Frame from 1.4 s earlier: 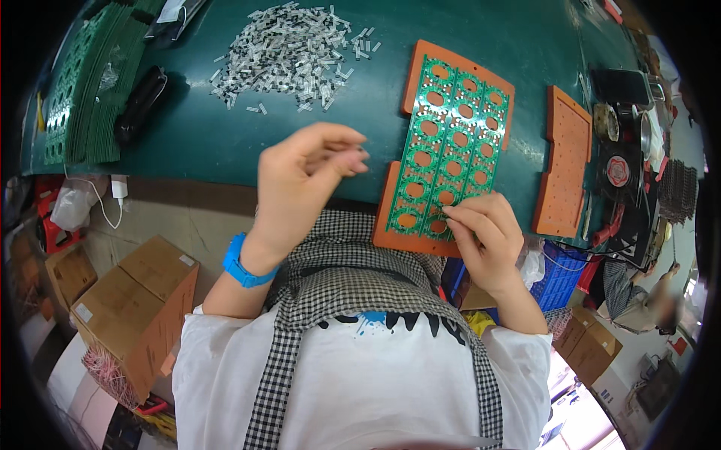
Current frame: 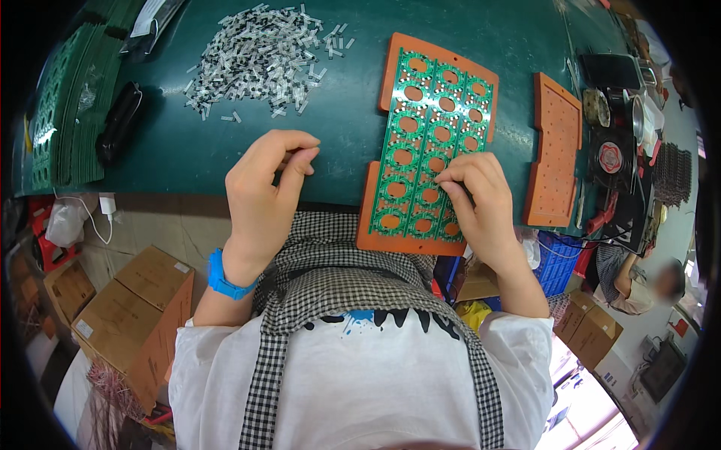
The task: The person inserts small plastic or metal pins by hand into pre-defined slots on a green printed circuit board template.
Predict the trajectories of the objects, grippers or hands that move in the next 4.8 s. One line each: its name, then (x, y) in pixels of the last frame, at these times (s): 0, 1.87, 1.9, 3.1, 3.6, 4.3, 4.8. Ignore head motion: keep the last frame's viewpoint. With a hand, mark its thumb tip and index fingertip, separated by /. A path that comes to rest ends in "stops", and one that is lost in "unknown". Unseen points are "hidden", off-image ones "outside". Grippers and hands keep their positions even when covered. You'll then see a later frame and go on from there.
small pin with clear sleeve: hidden hidden hidden (447, 111) (450, 129) hidden hidden
small pin with clear sleeve: hidden hidden hidden hidden (335, 109) (405, 151) (462, 86)
left hand: (306, 150)/(309, 142) (296, 112)/(290, 106) (298, 112)/(295, 103) (311, 93)/(316, 80) (321, 100)/(329, 86) (393, 141)/(409, 111) (358, 115)/(364, 104)
right hand: (445, 186)/(447, 179) (450, 166)/(449, 149) (450, 165)/(449, 146) (459, 109)/(461, 107) (458, 128)/(461, 122) (415, 160)/(409, 120) (468, 95)/(465, 88)

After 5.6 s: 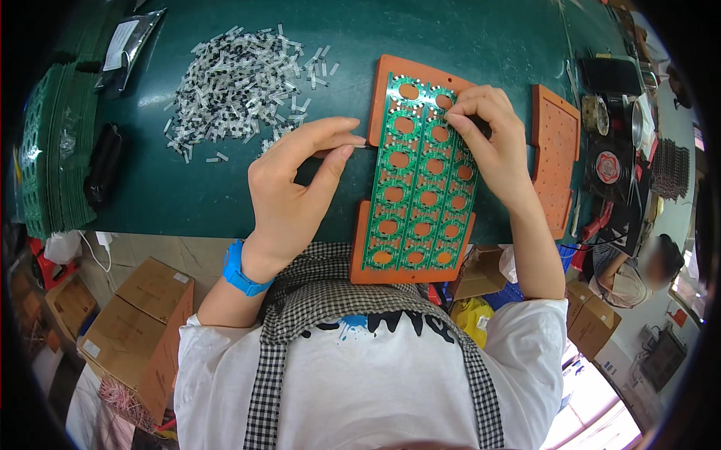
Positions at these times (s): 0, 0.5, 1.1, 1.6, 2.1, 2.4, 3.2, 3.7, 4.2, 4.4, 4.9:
small pin with clear sleeve: (359, 146) (391, 175) (452, 87) (449, 86) hidden hidden hidden hidden hidden hidden hidden
small pin with clear sleeve: hidden hidden hidden hidden (384, 171) (381, 162) (393, 164) (486, 114) (479, 99) (475, 97) hidden
small pin with clear sleeve: hidden hidden hidden hidden hidden hidden hidden (371, 146) (352, 140) (357, 147) (387, 162)
left hand: (345, 150)/(349, 125) (376, 170)/(373, 122) (304, 125)/(291, 97) (304, 120)/(301, 113) (376, 148)/(378, 119) (376, 145)/(382, 115) (383, 170)/(394, 143) (349, 155)/(363, 144) (344, 142)/(353, 130) (348, 146)/(356, 127) (374, 159)/(383, 122)
right hand: (451, 119)/(453, 112) (437, 156)/(437, 132) (461, 90)/(462, 88) (456, 90)/(457, 87) (394, 180)/(394, 149) (394, 174)/(399, 144) (411, 186)/(408, 170) (489, 110)/(485, 107) (485, 96)/(486, 94) (482, 96)/(484, 94) (478, 116)/(478, 98)

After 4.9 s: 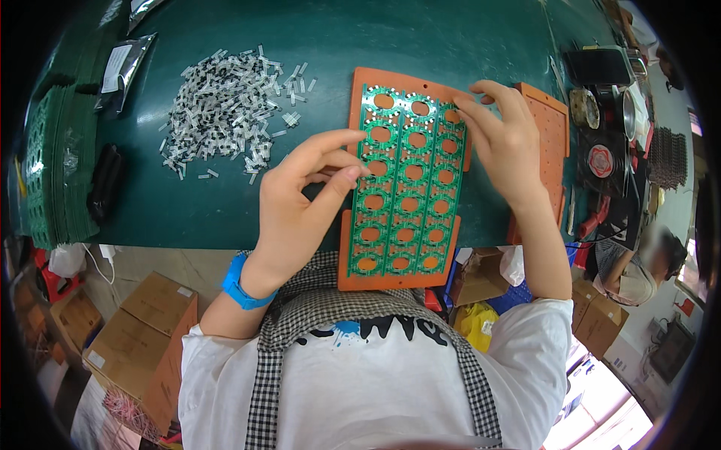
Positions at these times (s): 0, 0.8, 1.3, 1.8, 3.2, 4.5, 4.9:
small pin with clear sleeve: (365, 172) (456, 136) (448, 136) hidden hidden hidden hidden
small pin with clear sleeve: hidden hidden (316, 134) (393, 187) (447, 167) hidden hidden
small pin with clear sleeve: hidden hidden hidden hidden (375, 197) (400, 242) (443, 163)
left hand: (353, 170)/(359, 133) (288, 131)/(280, 125) (308, 139)/(310, 131) (388, 186)/(397, 172) (365, 186)/(368, 161) (389, 237)/(392, 203) (282, 166)/(275, 158)
right hand: (458, 120)/(457, 102) (462, 135)/(467, 133) (456, 142)/(461, 134) (395, 200)/(403, 184) (450, 169)/(459, 165) (406, 238)/(411, 232) (451, 165)/(453, 162)

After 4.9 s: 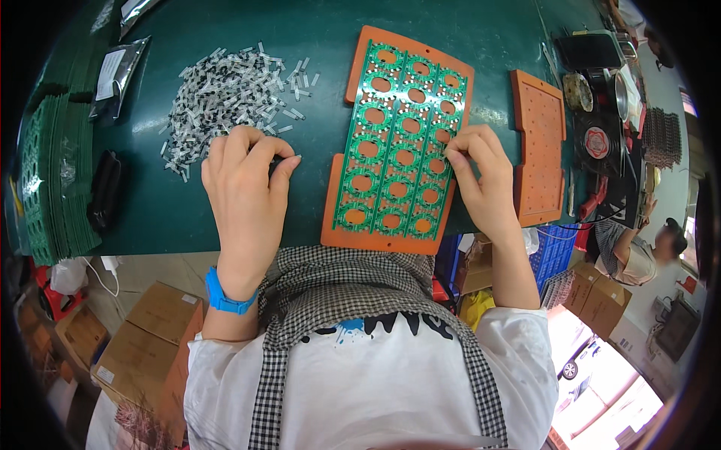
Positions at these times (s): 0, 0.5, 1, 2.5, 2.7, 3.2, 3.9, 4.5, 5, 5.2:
small pin with clear sleeve: hidden hidden hidden (393, 224) (412, 242) (438, 213) (430, 210) hidden hidden hidden
left hand: (288, 162)/(280, 154) (342, 185)/(353, 175) (315, 166)/(300, 135) (380, 224)/(390, 180) (398, 244)/(411, 192) (275, 154)/(259, 132) (254, 140)/(246, 126) (338, 237)/(338, 173) (339, 244)/(350, 167) (340, 241)/(351, 166)
right hand: (453, 153)/(456, 149) (443, 170)/(447, 153) (437, 186)/(442, 182) (431, 203)/(438, 189) (412, 246)/(421, 225) (442, 214)/(446, 209) (435, 213)/(438, 208) (445, 220)/(439, 209) (437, 210)/(440, 205) (438, 210)/(440, 205)

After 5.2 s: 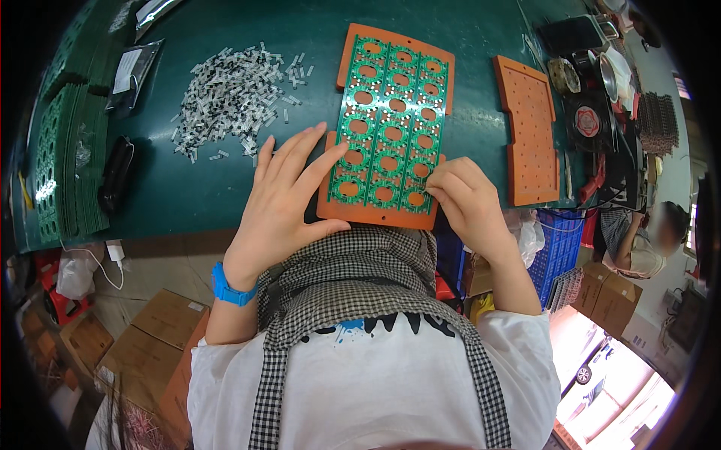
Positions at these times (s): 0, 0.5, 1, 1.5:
left hand: (338, 224)/(345, 146) (338, 222)/(345, 144) (364, 219)/(375, 140) (386, 222)/(400, 145)
right hand: (432, 190)/(434, 184) (431, 192)/(432, 184) (448, 192)/(446, 185) (506, 143)/(534, 124)

